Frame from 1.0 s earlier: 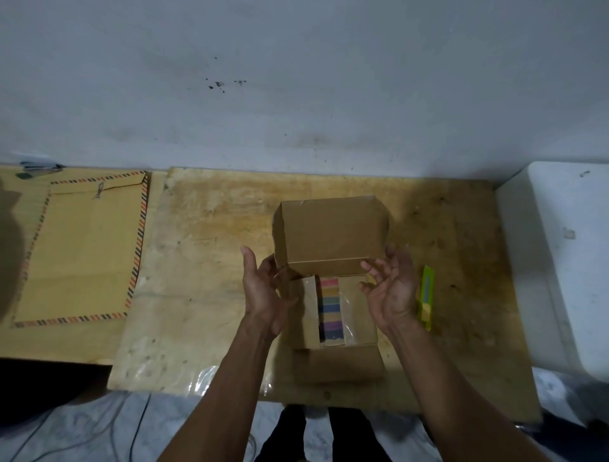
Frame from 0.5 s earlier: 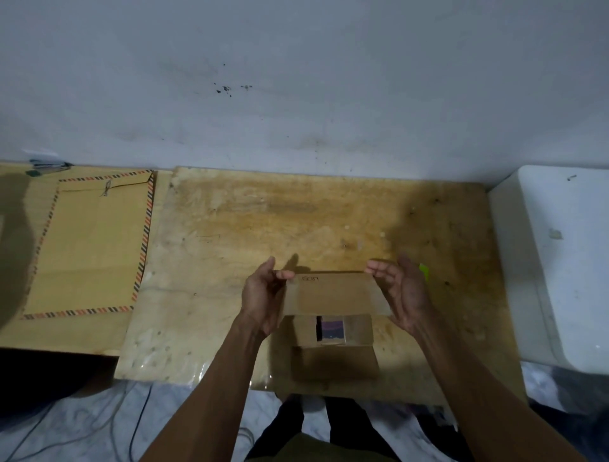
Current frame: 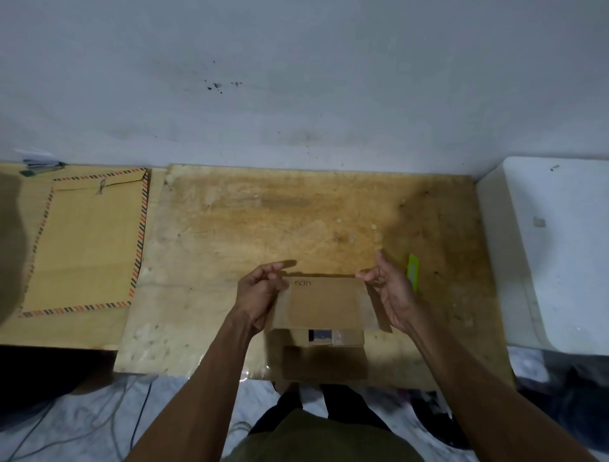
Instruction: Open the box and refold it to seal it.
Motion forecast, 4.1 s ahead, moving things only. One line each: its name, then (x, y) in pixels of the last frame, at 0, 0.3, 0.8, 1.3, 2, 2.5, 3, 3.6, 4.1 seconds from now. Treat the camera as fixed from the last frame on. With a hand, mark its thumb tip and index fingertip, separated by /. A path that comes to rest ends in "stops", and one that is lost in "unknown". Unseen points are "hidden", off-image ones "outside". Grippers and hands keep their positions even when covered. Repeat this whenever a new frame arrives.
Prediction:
brown cardboard box: (324, 318) (324, 323) (324, 341) (325, 331) (324, 335) (324, 329) (319, 297) stops
left hand: (287, 289)/(290, 272) (286, 295)/(290, 273) (287, 317)/(286, 287) (289, 288)/(292, 268) (289, 299)/(297, 286) (309, 311)/(293, 283) (306, 283)/(292, 256) (306, 282)/(277, 263) (311, 281)/(279, 260)
right hand: (376, 253)/(366, 281) (369, 260)/(364, 289) (360, 278)/(363, 303) (351, 285)/(355, 279) (348, 307)/(349, 289) (340, 314)/(349, 290) (334, 285)/(347, 262) (336, 288)/(359, 274) (341, 284)/(366, 266)

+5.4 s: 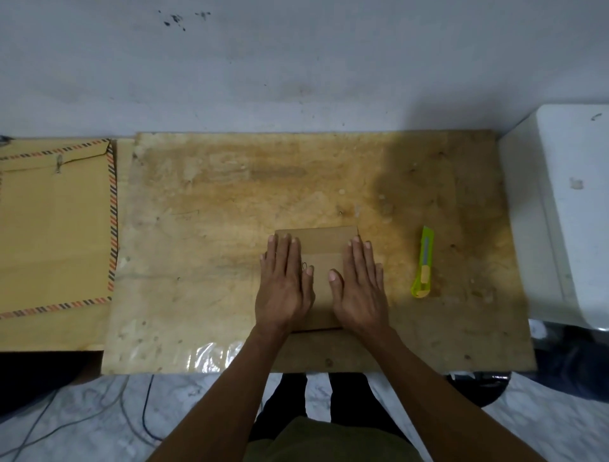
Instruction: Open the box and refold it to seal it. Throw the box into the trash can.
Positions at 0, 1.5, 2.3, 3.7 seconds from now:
brown cardboard box: (319, 279) (323, 279) (352, 315) outside
left hand: (307, 270)/(292, 242) (318, 266)/(285, 234) (348, 296)/(332, 238) outside/(538, 447)
right hand: (336, 272)/(351, 243) (335, 269)/(364, 235) (388, 295)/(416, 267) outside

